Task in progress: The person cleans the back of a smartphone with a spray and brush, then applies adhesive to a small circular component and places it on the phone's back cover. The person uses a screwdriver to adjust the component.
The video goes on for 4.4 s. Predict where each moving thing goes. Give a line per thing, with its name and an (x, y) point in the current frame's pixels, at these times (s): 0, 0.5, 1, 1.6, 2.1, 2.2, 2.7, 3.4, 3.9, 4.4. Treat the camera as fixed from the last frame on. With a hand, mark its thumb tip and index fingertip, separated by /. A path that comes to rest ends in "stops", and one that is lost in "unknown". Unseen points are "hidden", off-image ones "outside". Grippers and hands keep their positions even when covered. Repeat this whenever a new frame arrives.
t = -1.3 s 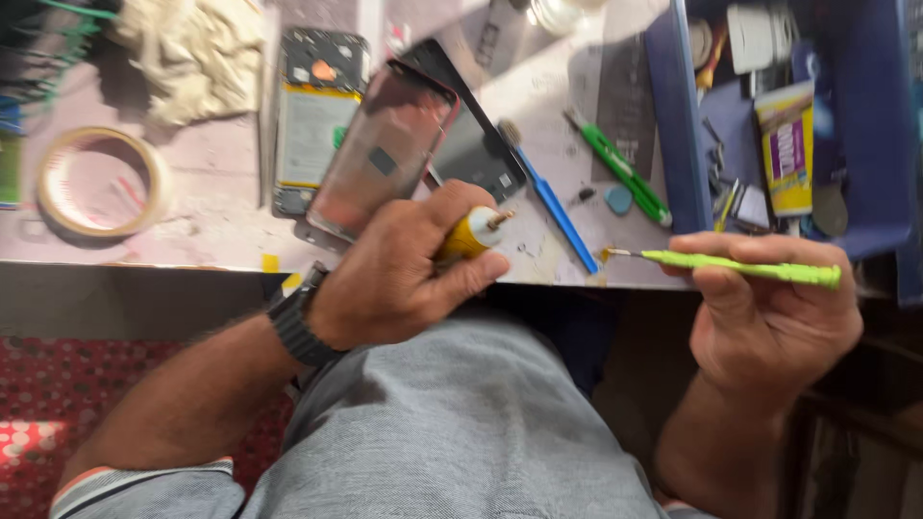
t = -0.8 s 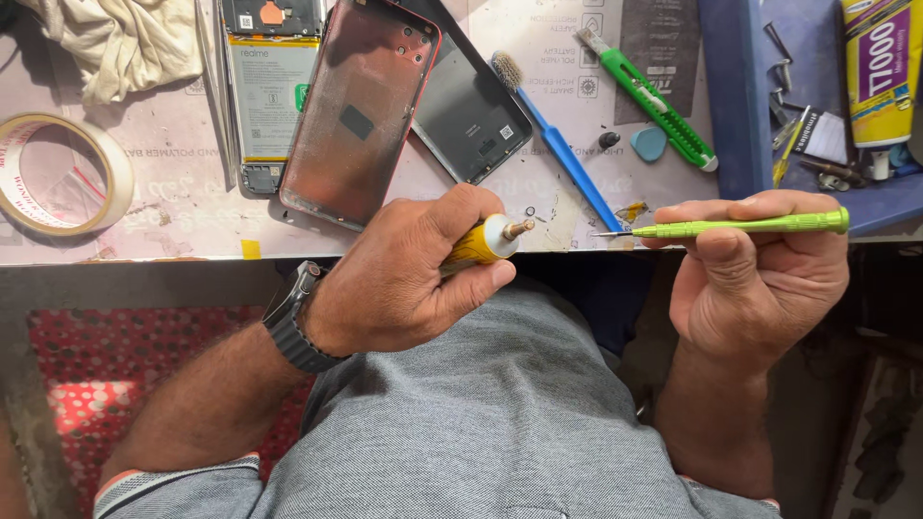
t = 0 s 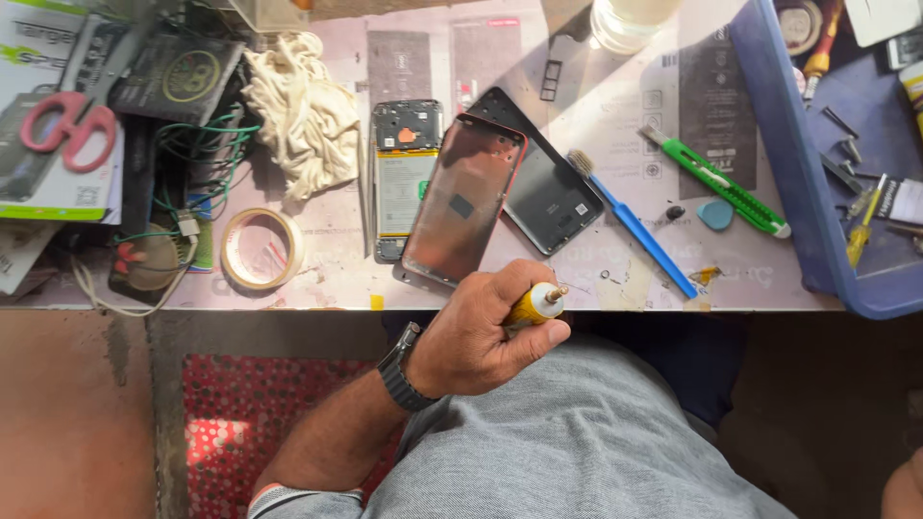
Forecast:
yellow adhesive tube: (528, 307) (504, 314) (508, 310) (541, 294) (555, 269) (553, 269) (558, 282) (538, 291) (547, 345) (567, 310)
lime green precision screwdriver: hidden hidden hidden (812, 305) (751, 262) (742, 265) (721, 258) (752, 270) (722, 304) (777, 303)
left hand: (563, 333)/(554, 290) (537, 337)/(527, 300) (539, 331)/(528, 297) (574, 321)/(565, 285) (586, 296)/(571, 261) (582, 295)/(568, 266) (587, 304)/(573, 292) (570, 317)/(561, 282) (553, 358)/(555, 328) (590, 330)/(586, 288)

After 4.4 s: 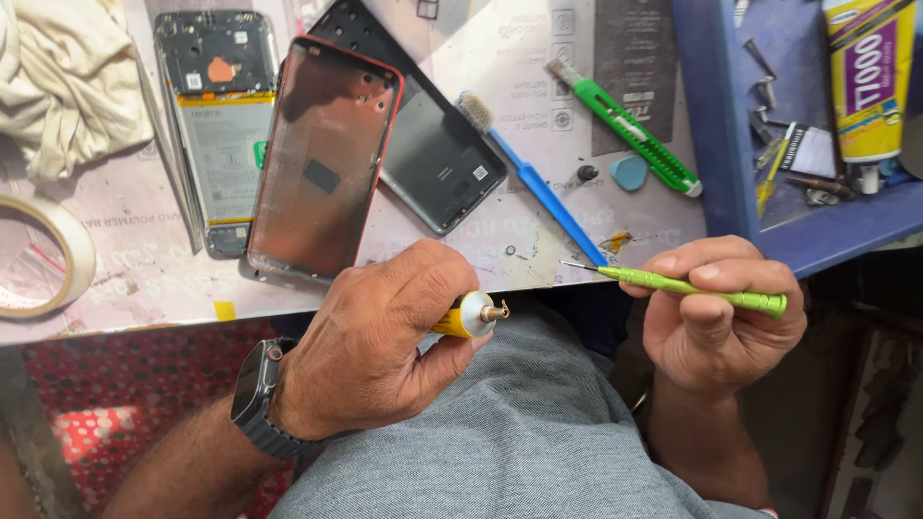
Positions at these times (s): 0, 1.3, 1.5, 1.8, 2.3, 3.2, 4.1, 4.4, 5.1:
yellow adhesive tube: (456, 319) (612, 15) stops
lime green precision screwdriver: (678, 287) (735, 340) (733, 343) (735, 340) (624, 238) (501, 240) (490, 235) (578, 253) (557, 213)
small circular camera lens ring: (509, 249) hidden hidden hidden (495, 243) (452, 233) (415, 232) (398, 229) (418, 240)
left hand: (485, 334)/(477, 289) (491, 258)/(501, 256) (492, 258)/(504, 255) (502, 259)/(508, 258) (490, 261)/(481, 250) (449, 265)/(441, 221) (417, 255)/(414, 219) (398, 248)/(392, 221) (409, 254)/(413, 231)
right hand: (706, 314)/(702, 276) (768, 378)/(764, 325) (767, 380)/(763, 326) (771, 377)/(764, 327) (566, 260)/(568, 234) (478, 222)/(461, 229) (469, 210)/(442, 227) (646, 179)/(545, 224) (611, 202)/(559, 211)

